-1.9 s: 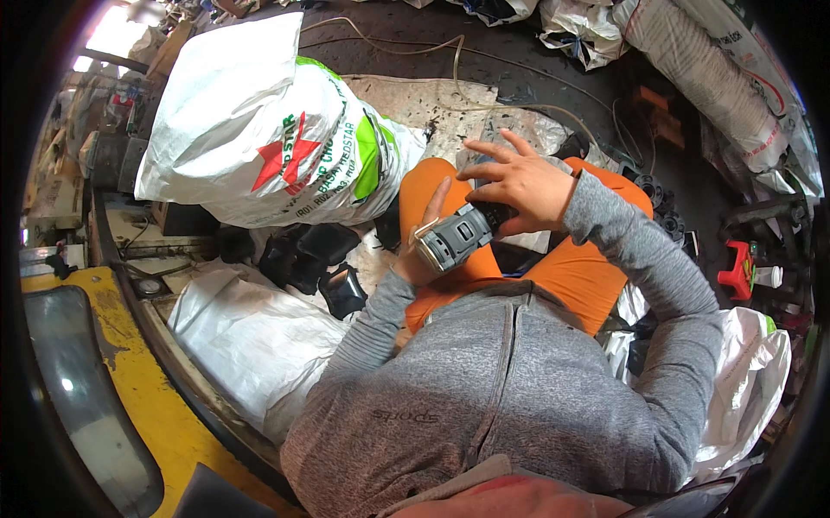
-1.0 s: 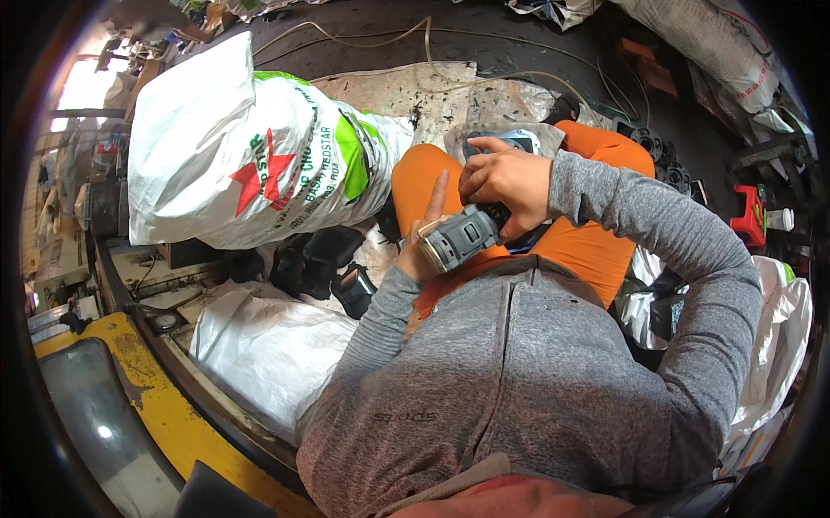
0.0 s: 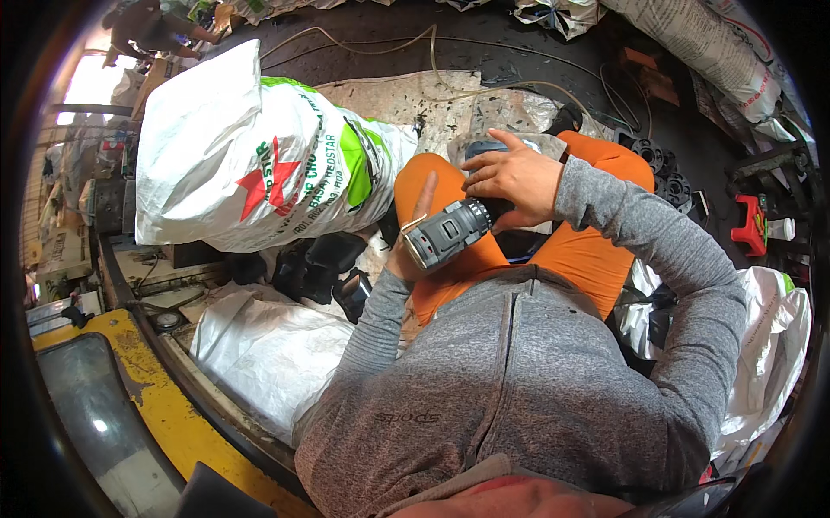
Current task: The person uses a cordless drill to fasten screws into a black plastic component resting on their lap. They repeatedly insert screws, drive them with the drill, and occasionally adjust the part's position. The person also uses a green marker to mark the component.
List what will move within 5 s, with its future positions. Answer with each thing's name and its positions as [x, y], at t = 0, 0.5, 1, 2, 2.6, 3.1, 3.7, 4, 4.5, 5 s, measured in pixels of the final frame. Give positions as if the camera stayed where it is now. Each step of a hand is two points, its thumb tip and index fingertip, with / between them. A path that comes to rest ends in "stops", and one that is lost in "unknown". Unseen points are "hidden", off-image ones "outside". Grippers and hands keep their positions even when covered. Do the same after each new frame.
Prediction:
gray cordless drill: [450, 232] [440, 225] [436, 241] [474, 257] stops
black plastic horn with attached flange: [485, 154] [485, 154] [485, 154] [485, 154] [485, 154] [527, 169] [429, 107] [398, 99] stops
black square plastic horn: hidden hidden hidden hidden hidden [74, 128] [443, 153] [493, 150] [505, 177] [507, 181]
left hand: [464, 248]/[425, 177] [465, 242]/[431, 173] [466, 250]/[430, 189] [201, 182]/[188, 159] [173, 155]/[167, 155] unknown
right hand: [500, 227]/[472, 198] [476, 225]/[453, 186] [454, 235]/[440, 203] [668, 255]/[671, 246] [675, 299]/[678, 295] [532, 173]/[528, 155] [463, 93]/[468, 92] [529, 101]/[525, 89] [645, 195]/[645, 193] [556, 187]/[558, 164]

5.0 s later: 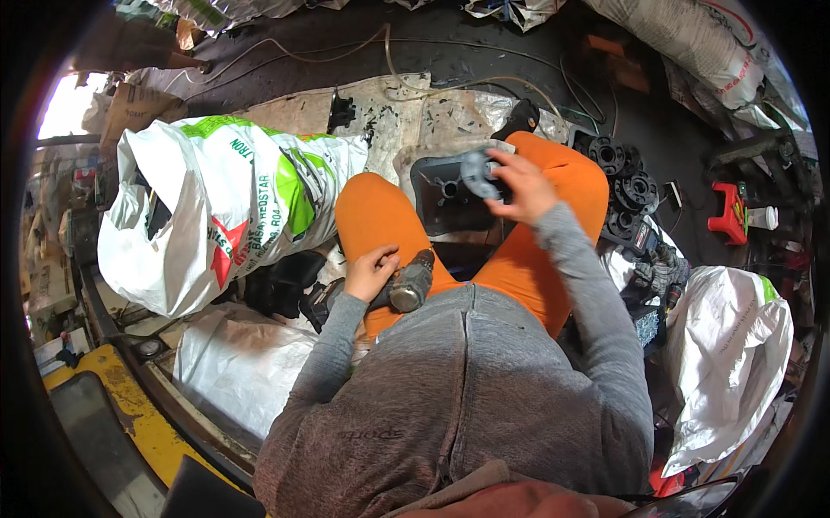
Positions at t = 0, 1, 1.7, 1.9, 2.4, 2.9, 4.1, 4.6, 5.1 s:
gray cordless drill: [411, 282] [411, 282] [411, 282] [411, 282] [411, 282] [411, 282] [355, 250] [394, 249] [387, 262]
round black plastic flange: [482, 175] [449, 189] stops
left hand: [397, 263]/[395, 251] [385, 238]/[387, 230] [383, 240]/[384, 231] [382, 238]/[384, 230] [381, 237]/[383, 228] [383, 237]/[385, 227] [367, 280]/[369, 250] [409, 279]/[412, 226] [397, 289]/[401, 235]
right hand: [496, 201]/[498, 176] [641, 325]/[650, 321] [640, 325]/[644, 325] [646, 332]/[648, 330] [627, 321]/[638, 323] [642, 334]/[644, 328] [495, 208]/[485, 202] [585, 213]/[577, 202] [500, 212]/[488, 217]

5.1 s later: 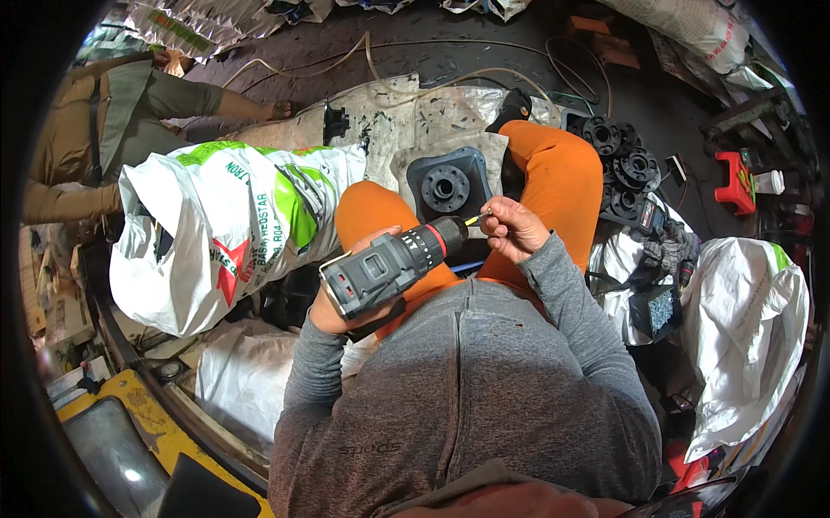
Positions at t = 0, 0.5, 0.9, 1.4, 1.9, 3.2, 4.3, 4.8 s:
gray cordless drill: [385, 265] [390, 281] [363, 216] [379, 195] [368, 179] [395, 176] [388, 267] [404, 276]
handful of small silver screws: [486, 216] [476, 231] hidden hidden hidden hidden hidden hidden
left hand: [397, 292]/[395, 238] [392, 305]/[393, 245] [376, 245]/[368, 217] [387, 215]/[376, 187] [377, 207]/[375, 184] [394, 196]/[391, 175] [400, 303]/[395, 230] [410, 294]/[387, 224]
right hand: [496, 205]/[484, 211] [475, 212]/[469, 223] [477, 178]/[477, 182] [450, 179]/[454, 188] [445, 174]/[451, 176] [448, 184]/[458, 193] [428, 288]/[411, 248] [439, 283]/[428, 257]

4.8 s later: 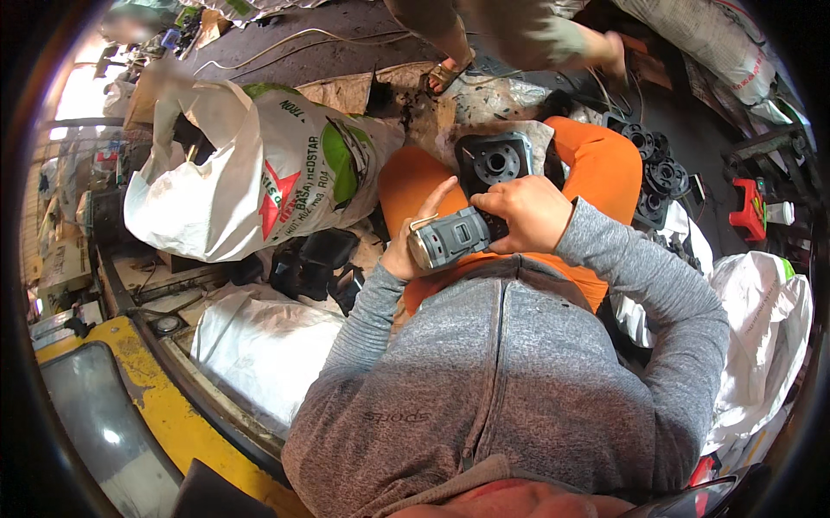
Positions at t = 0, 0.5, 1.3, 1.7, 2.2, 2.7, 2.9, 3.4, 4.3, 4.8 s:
gray cordless drill: [454, 237] [433, 226] [445, 241] [434, 226] [425, 215] [456, 231] [449, 226] [445, 229] [464, 242] [452, 221]
handful of small silver screws: hidden hidden hidden hidden hidden hidden hidden [529, 209] [518, 220] [503, 214]
left hand: [461, 254]/[449, 180] [453, 242]/[441, 184] [454, 257]/[432, 180] [451, 242]/[418, 170] [443, 234]/[424, 178] [458, 251]/[445, 181] [452, 248]/[441, 184] [449, 257]/[450, 205] [460, 258]/[469, 207] [454, 244]/[454, 202]
right hand: [496, 243]/[489, 215] [514, 152]/[491, 124] [490, 247]/[473, 213] [474, 239]/[464, 200] [532, 166]/[521, 151] [503, 236]/[483, 194] [505, 209]/[493, 170] [532, 191]/[518, 171] [517, 196]/[508, 191] [510, 186]/[495, 190]

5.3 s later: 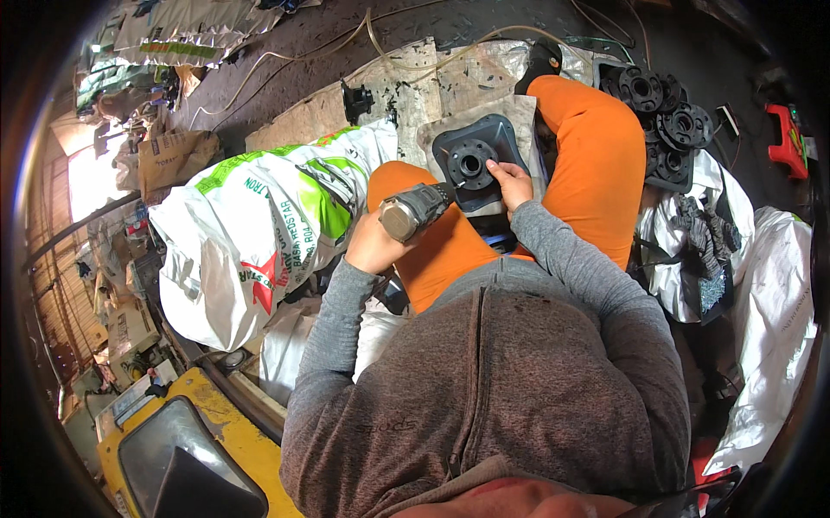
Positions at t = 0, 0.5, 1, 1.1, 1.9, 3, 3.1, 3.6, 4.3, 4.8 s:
gray cordless drill: [414, 210] [421, 196] [427, 193] [426, 191] [430, 246] [412, 246] [411, 247] [438, 253] [441, 195] [448, 179]
left hand: [420, 236]/[412, 208] [418, 227]/[415, 199] [424, 223]/[420, 197] [429, 221]/[421, 195] [444, 275]/[444, 239] [422, 274]/[420, 236] [422, 273]/[422, 234] [430, 270]/[431, 227] [440, 222]/[441, 189] [442, 207]/[443, 174]
right hand: [487, 164]/[491, 167] [482, 165]/[485, 168] [481, 166]/[481, 170] [480, 166]/[483, 168] [514, 185]/[506, 154] [500, 180]/[486, 189] [496, 181]/[484, 189] [481, 184]/[474, 194] [483, 174]/[467, 177] [475, 184]/[475, 189]

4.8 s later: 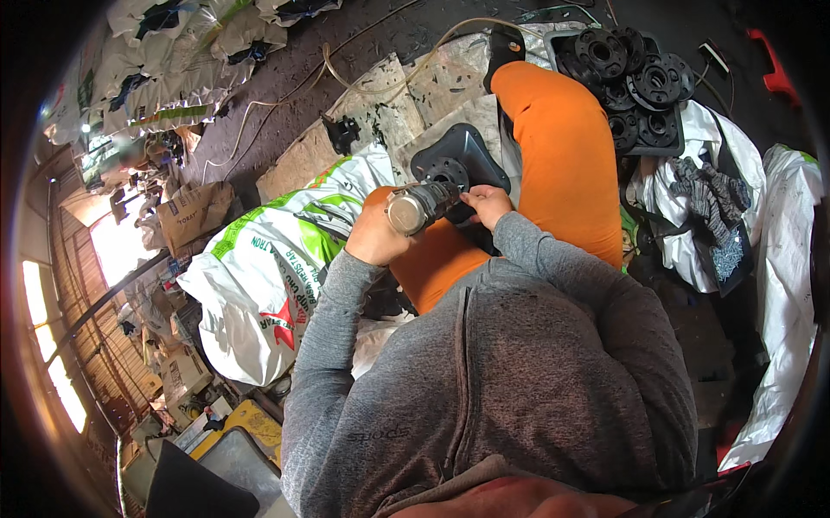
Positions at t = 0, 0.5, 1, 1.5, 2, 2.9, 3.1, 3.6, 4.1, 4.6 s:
gray cordless drill: [419, 206] [427, 209] [389, 240] [398, 272] [387, 253] hidden hidden hidden [407, 208] [445, 291]
black square plastic horn: [460, 162] [462, 163] [457, 168] [457, 168] [448, 169] [470, 166] [470, 166] [470, 166] [444, 165] [414, 127]
round black plastic flange: [445, 177] [445, 177] [445, 177] [445, 177] [443, 180] [452, 177] [452, 177] [452, 177] [447, 176] [402, 112]
left hand: [418, 234]/[414, 202] [421, 239]/[422, 194] [408, 266]/[401, 244] [412, 302]/[406, 271] [399, 278]/[398, 239] [402, 204]/[405, 178] [399, 201]/[400, 180] [411, 197]/[410, 177] [426, 232]/[404, 203] [437, 307]/[425, 273]
right hand: [460, 195]/[463, 197] [462, 197]/[461, 202] [478, 202]/[483, 173] [484, 222]/[462, 178] [470, 199]/[455, 152] [363, 219]/[348, 192] [368, 202]/[358, 191] [377, 205]/[365, 186] [459, 170]/[458, 150] [404, 102]/[404, 96]

